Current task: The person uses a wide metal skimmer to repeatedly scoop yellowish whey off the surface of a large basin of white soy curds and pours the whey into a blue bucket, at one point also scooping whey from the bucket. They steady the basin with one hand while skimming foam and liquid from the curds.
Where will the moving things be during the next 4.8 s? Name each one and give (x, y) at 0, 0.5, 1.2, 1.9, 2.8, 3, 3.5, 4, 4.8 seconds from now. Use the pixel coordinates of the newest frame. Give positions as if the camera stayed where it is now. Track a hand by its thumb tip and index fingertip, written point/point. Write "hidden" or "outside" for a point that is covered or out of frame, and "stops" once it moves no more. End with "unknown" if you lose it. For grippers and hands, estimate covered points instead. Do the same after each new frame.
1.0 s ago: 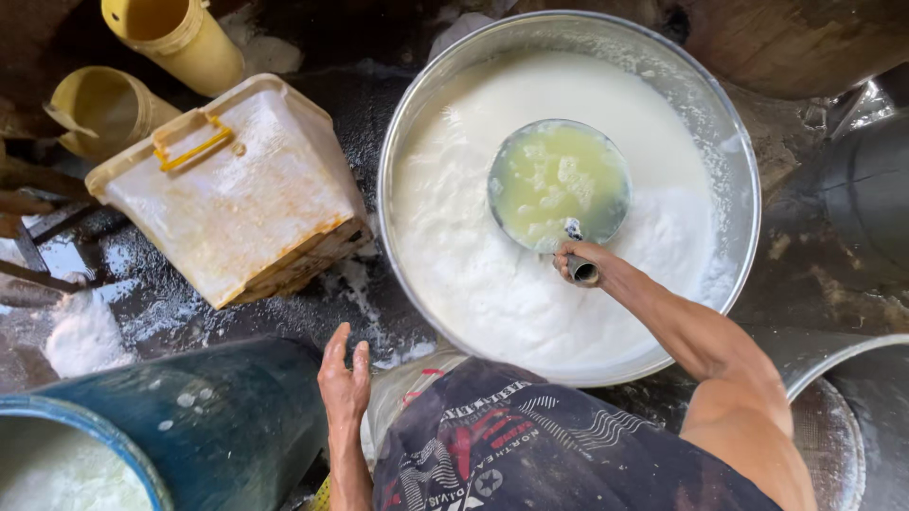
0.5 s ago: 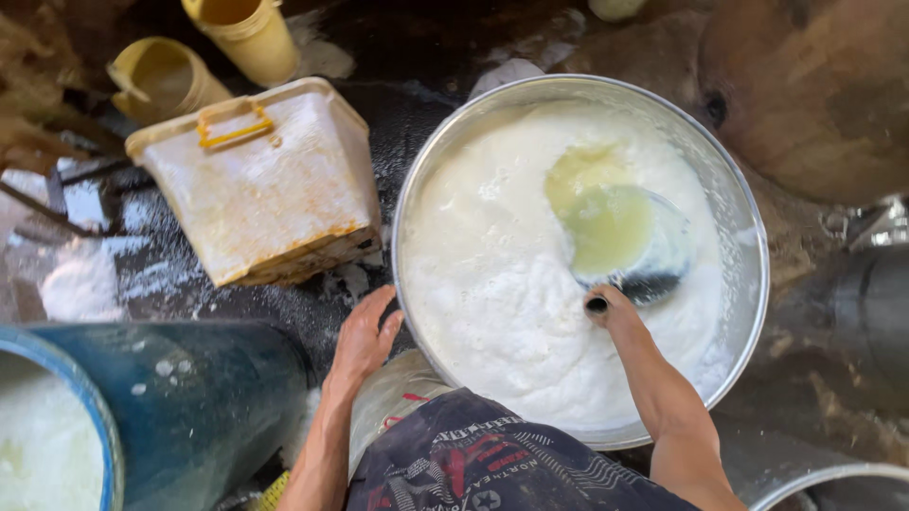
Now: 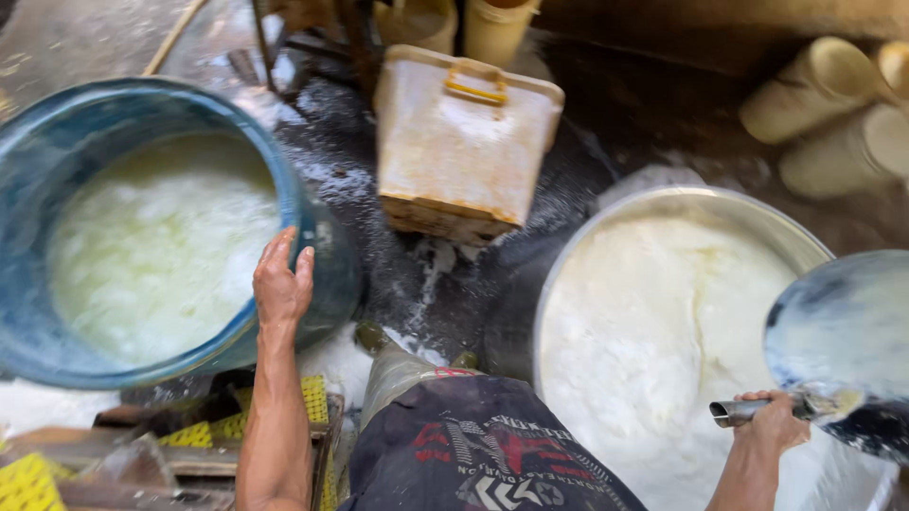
wide round metal skimmer with tube handle: (845, 355) (422, 70) (137, 183) (163, 241) (416, 206) (530, 257) (681, 342) (739, 372) (796, 508)
left hand: (307, 251)/(292, 231) (205, 311)/(181, 303) (182, 311)/(156, 308) (176, 314)/(160, 309) (187, 318)/(168, 314) (171, 314)/(152, 312) (368, 321)/(354, 300) (497, 311)/(492, 283) (517, 323)/(507, 282)
right hand: (778, 383)/(785, 388) (397, 202)/(396, 202) (203, 181)/(210, 160) (228, 270)/(231, 271) (452, 282)/(458, 289) (532, 335)/(534, 345) (630, 378)/(634, 385) (676, 377)/(676, 382) outside

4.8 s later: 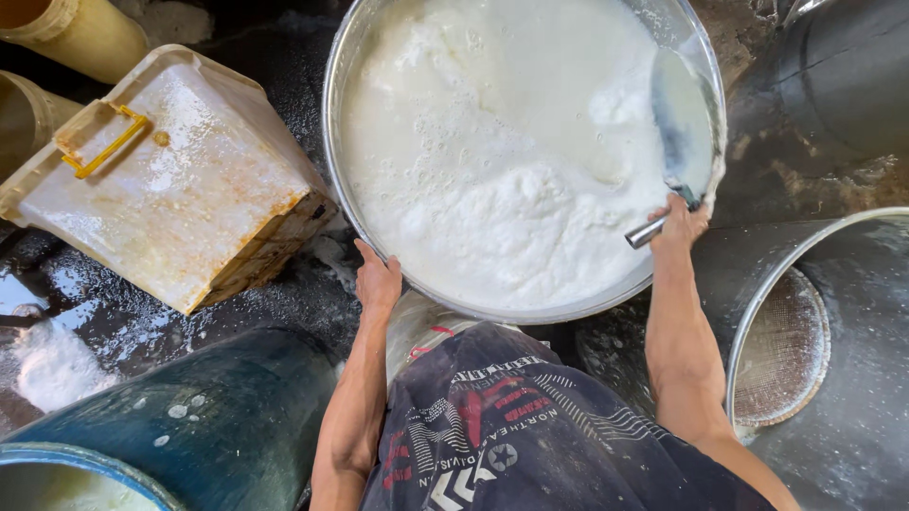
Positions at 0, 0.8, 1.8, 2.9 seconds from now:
wide round metal skimmer with tube handle: (683, 131) (463, 16) (583, 140) (501, 45)
right hand: (669, 191)/(693, 185) (494, 54)/(504, 48) (607, 166)/(631, 153) (512, 93)/(518, 91)

